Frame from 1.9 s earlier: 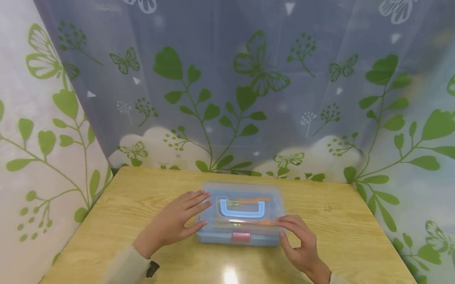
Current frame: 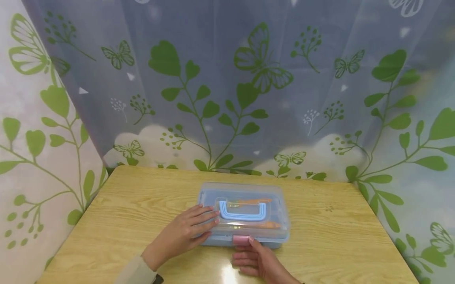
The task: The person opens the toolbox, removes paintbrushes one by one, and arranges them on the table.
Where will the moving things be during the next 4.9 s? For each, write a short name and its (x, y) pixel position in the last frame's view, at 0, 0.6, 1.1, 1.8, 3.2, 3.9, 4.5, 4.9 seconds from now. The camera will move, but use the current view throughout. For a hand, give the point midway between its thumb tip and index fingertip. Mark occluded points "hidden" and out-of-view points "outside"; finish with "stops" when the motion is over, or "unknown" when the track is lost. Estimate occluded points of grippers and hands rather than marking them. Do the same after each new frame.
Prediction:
right hand: (240, 235) (242, 234) (241, 234) (242, 238) (245, 248) (244, 249) (251, 251) (250, 253)

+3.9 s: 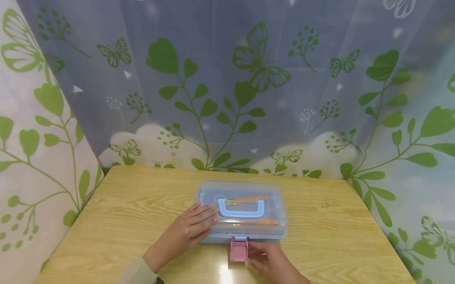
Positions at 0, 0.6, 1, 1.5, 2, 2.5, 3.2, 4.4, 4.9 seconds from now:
left hand: (216, 222) (216, 222) (216, 221) (216, 221) (216, 221) (214, 222) (216, 219) (215, 209) (214, 212)
right hand: (243, 246) (250, 248) (249, 250) (269, 225) (271, 222) (272, 223) (273, 223) (275, 216) (276, 211)

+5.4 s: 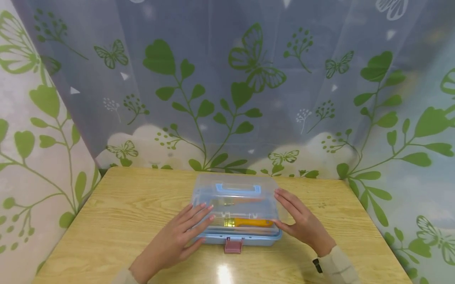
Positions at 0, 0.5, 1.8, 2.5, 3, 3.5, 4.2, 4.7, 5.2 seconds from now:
left hand: (212, 223) (199, 231) (195, 239) (196, 239) (194, 242) (193, 244) (193, 244) (196, 249) (195, 255)
right hand: (273, 204) (272, 196) (272, 183) (272, 174) (271, 167) (272, 154) (275, 153) (271, 158) (271, 167)

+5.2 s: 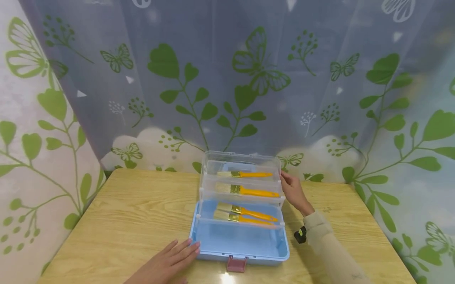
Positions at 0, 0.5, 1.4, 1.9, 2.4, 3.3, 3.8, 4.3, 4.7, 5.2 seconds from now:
right hand: (274, 170) (270, 177) (271, 183) (271, 184) (271, 183) (277, 203) (261, 205) (255, 197) (253, 199) (254, 202)

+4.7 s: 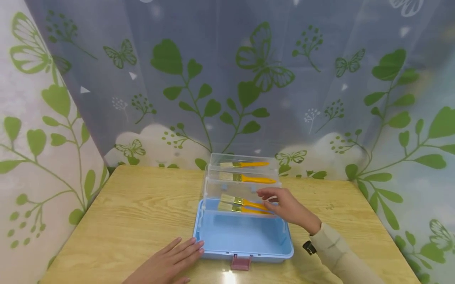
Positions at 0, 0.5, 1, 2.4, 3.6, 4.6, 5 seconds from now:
orange-handled paintbrush: (249, 203) (249, 203) (249, 203) (249, 200) (248, 198) (249, 194) (251, 194)

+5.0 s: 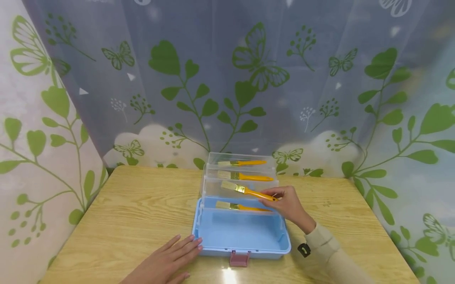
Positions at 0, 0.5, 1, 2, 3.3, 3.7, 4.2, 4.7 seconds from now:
orange-handled paintbrush: (249, 192) (253, 192) (257, 192) (271, 193) (304, 191) (308, 193) (307, 195) (303, 200)
right hand: (259, 195) (263, 195) (266, 196) (279, 197) (307, 199) (309, 198) (307, 198) (304, 202)

